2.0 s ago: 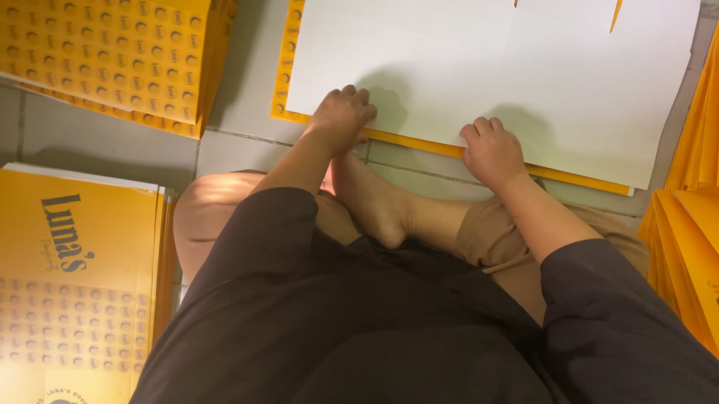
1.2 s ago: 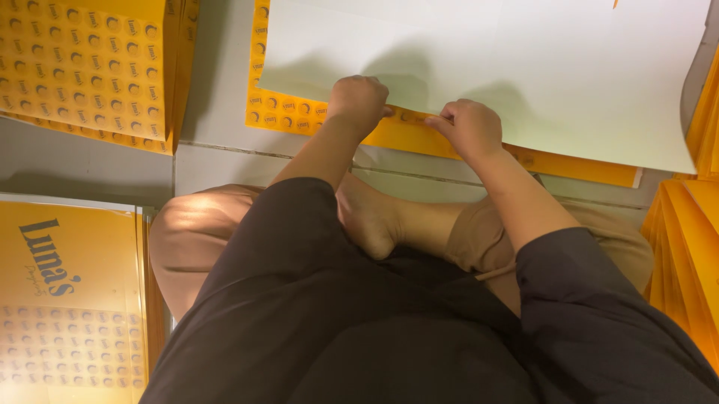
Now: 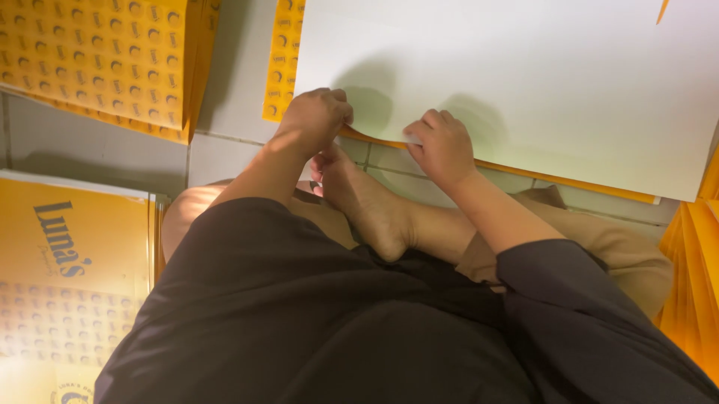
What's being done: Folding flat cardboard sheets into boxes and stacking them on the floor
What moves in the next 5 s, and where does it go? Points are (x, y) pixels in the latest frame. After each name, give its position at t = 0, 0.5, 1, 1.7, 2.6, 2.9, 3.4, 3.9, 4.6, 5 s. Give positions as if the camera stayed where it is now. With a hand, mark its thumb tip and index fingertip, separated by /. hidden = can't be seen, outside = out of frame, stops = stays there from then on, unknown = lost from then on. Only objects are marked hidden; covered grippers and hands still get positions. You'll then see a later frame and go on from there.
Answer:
yellow and white cardboard sheet: (500, 73) (504, 55) (501, 62) (500, 64) (526, 74) (522, 79) (498, 77) stops
left hand: (336, 120)/(339, 124) (346, 114)/(318, 97) (356, 122)/(323, 73) (288, 102)/(302, 95) (377, 164)/(365, 128) (411, 141)/(419, 141) (410, 143)/(407, 142) (458, 137)/(443, 125) (460, 150)/(445, 142) (477, 148)/(465, 133)
right hand: (412, 140)/(412, 134) (390, 126)/(421, 127) (370, 127)/(399, 123) (371, 126)/(397, 120) (490, 157)/(498, 148) (497, 159)/(498, 156) (490, 157)/(493, 157) (485, 139)/(496, 147) (508, 155)/(513, 158) (512, 161)/(520, 152)

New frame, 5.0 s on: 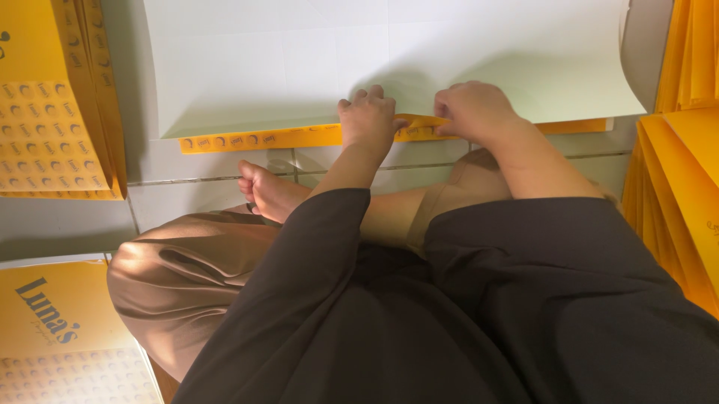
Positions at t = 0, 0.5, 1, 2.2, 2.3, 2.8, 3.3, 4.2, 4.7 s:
yellow and white cardboard sheet: (391, 47) (382, 45) (385, 54) (386, 47) (384, 44) (399, 57) (391, 66) (407, 50) (401, 49)
left hand: (403, 126)/(388, 114) (406, 124)/(379, 108) (388, 141)/(396, 139) (407, 116)/(422, 119) (413, 106)/(422, 118) (442, 100)/(425, 115) (409, 122)/(420, 133) (427, 124)/(396, 109) (397, 126)/(364, 83)
right hand: (437, 130)/(444, 118) (451, 124)/(473, 114) (457, 145)/(452, 132) (445, 111)/(476, 120) (446, 113)/(482, 116) (460, 84)/(460, 111) (461, 105)/(466, 120) (427, 124)/(448, 108) (421, 126)/(442, 109)

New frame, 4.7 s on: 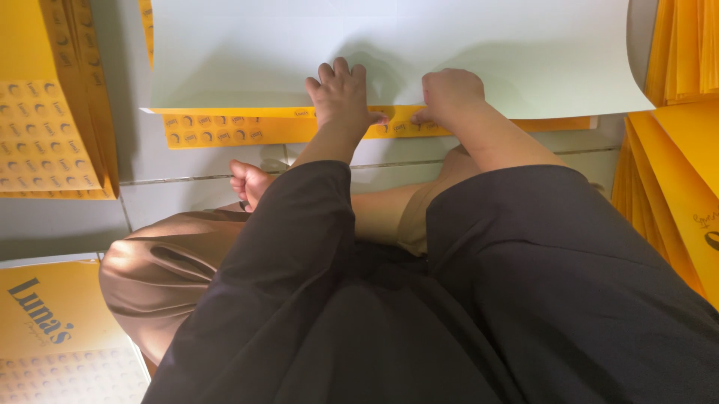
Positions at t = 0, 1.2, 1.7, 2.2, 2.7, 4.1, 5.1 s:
yellow and white cardboard sheet: (391, 45) (374, 45) (367, 44) (367, 40) (371, 41) (200, 48) (199, 57)
left hand: (388, 123)/(355, 80) (344, 122)/(320, 111) (306, 121)/(288, 117) (305, 123)/(284, 113) (301, 128)/(274, 102) outside (351, 117)/(346, 109)
right hand: (412, 123)/(432, 105) (348, 173)/(363, 116) (337, 176)/(332, 122) (326, 181)/(313, 125) (320, 170)/(304, 124) (410, 125)/(401, 107) (419, 102)/(427, 110)

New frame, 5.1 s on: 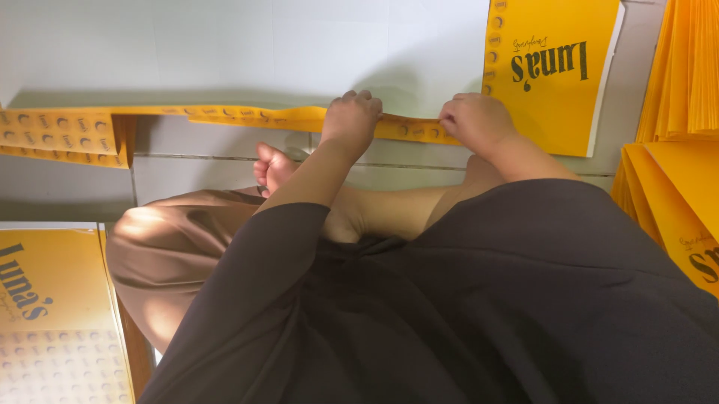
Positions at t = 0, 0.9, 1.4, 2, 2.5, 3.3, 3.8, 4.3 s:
yellow and white cardboard sheet: (242, 47) (254, 39) (252, 39) (242, 46) (240, 46) (248, 46) (379, 48) (388, 33)
left hand: (373, 125)/(370, 116) (428, 167)/(435, 121) (416, 164)/(426, 121) (355, 144)/(352, 94) (347, 147)/(350, 96) (267, 113)/(262, 111) (363, 136)/(360, 127) (395, 148)/(413, 123)
right hand: (445, 118)/(451, 127) (458, 114)/(469, 114) (460, 115)/(480, 100) (395, 176)/(424, 123) (351, 174)/(363, 118) (432, 122)/(486, 101) (422, 143)/(425, 147) (439, 107)/(441, 110)

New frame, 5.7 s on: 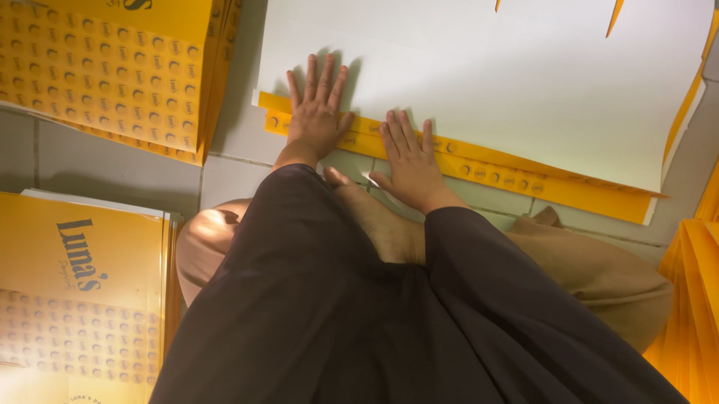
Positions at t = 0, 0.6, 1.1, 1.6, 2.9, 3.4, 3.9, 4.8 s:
yellow and white cardboard sheet: (477, 67) (469, 68) (460, 77) (453, 88) (459, 87) (444, 75) (442, 74) (467, 82)
left hand: (357, 112)/(346, 65) (249, 87)/(226, 60) (247, 102)/(247, 102) (277, 128)/(282, 134) (254, 125)/(274, 130) (239, 130)/(258, 132) (231, 138)/(240, 136) (254, 128)/(260, 125)
right hand: (368, 173)/(382, 123) (339, 168)/(342, 114) (346, 144)/(349, 111) (303, 121)/(301, 119) (365, 140)/(356, 123) (492, 160)/(481, 138) (625, 191)/(619, 169) (384, 148)/(381, 136)

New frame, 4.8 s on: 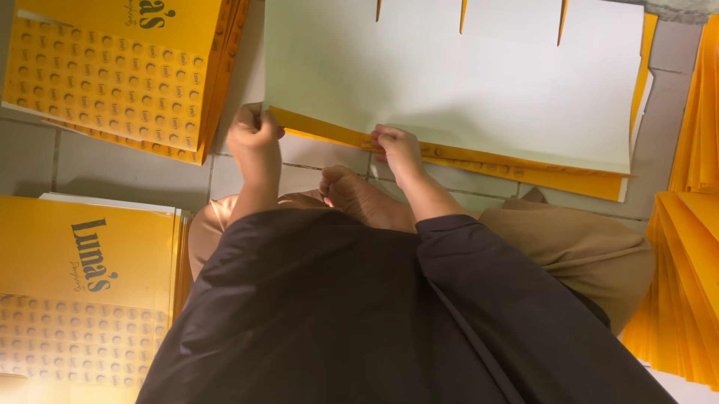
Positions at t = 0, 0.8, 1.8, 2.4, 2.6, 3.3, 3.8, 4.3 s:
yellow and white cardboard sheet: (449, 70) (463, 66) (453, 70) (465, 70) (463, 72) (468, 79) (465, 79) (474, 82)
left hand: (263, 115)/(268, 114) (402, 114)/(395, 106) (390, 130)/(366, 110) (414, 79)/(394, 41) (409, 61)/(395, 26) (378, 166)/(376, 132) (374, 146)/(383, 132) (381, 119)/(379, 137)
right hand: (380, 137)/(377, 127) (466, 151)/(463, 143) (464, 149)/(479, 129) (467, 151)/(474, 120) (466, 146)/(476, 118) (467, 148)/(480, 123) (420, 148)/(426, 123) (415, 140)/(407, 122)

